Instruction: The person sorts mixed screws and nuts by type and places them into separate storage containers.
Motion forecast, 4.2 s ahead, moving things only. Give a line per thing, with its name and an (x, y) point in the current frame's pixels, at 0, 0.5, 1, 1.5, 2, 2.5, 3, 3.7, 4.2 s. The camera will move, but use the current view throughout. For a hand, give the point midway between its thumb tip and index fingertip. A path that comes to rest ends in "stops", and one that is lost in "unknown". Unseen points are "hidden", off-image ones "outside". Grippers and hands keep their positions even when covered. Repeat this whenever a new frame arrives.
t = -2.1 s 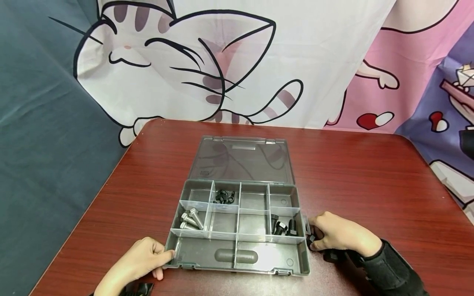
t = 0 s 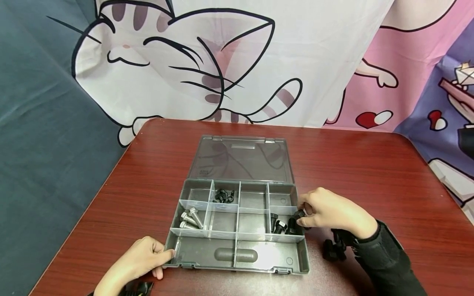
large black hex bolt: (299, 216) (289, 215) (286, 219) stops
right hand: (295, 220) (284, 219) (277, 213) (277, 207) (293, 206) (307, 211) (314, 233) (319, 251) (321, 255)

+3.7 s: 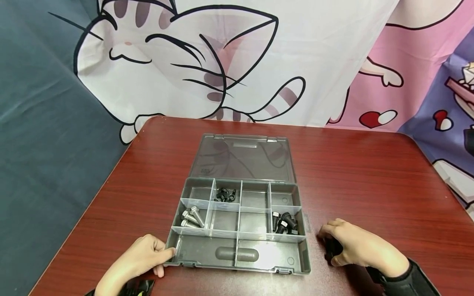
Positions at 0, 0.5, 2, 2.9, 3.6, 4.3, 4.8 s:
large black hex bolt: (330, 249) (330, 249) (328, 225) (305, 213) (289, 214) (286, 219) (286, 219)
right hand: (321, 251) (322, 255) (318, 229) (296, 218) (281, 219) (275, 213) (283, 208)

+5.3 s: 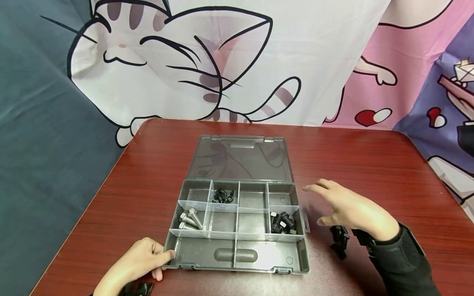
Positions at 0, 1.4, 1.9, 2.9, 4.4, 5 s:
small black screw: (335, 231) (335, 231) (335, 227) (333, 224) (322, 210) (312, 202)
right hand: (304, 206) (331, 237) (328, 231) (327, 225) (315, 205) (307, 196)

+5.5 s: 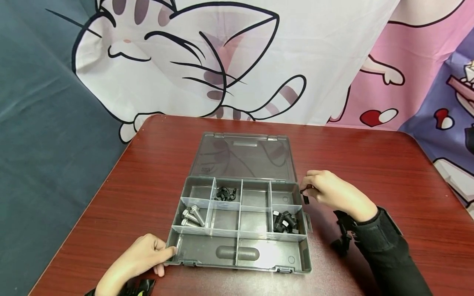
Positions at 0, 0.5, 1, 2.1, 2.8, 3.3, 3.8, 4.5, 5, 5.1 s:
small black screw: (306, 197) (296, 193) (286, 200) stops
right hand: (299, 191) (289, 188) (285, 180) (301, 181) (315, 192) (324, 209) (328, 222) (333, 227) stops

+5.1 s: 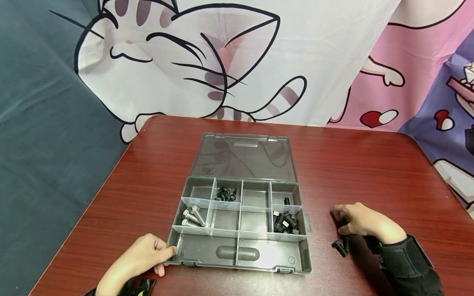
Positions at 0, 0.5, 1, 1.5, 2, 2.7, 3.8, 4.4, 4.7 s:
small black screw: (343, 223) (341, 223) (343, 220) (340, 212) (336, 207) (320, 198) (301, 189) (291, 185) (288, 185)
right hand: (332, 227) (332, 227) (332, 224) (329, 216) (325, 210) (312, 201) (293, 192) (283, 189) (279, 189)

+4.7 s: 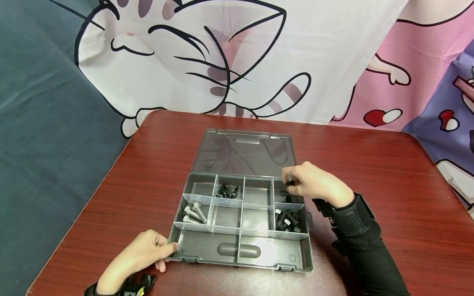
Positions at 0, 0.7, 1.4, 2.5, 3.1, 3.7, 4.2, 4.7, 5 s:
small black screw: (290, 183) (282, 196) stops
small black screw: (340, 247) (340, 247) (340, 247) (340, 247) (340, 247) (339, 246) (337, 242) (334, 239) (331, 236)
right hand: (282, 188) (275, 181) (288, 179) (316, 208) (324, 231) (328, 241) (330, 242) (327, 239) (324, 238)

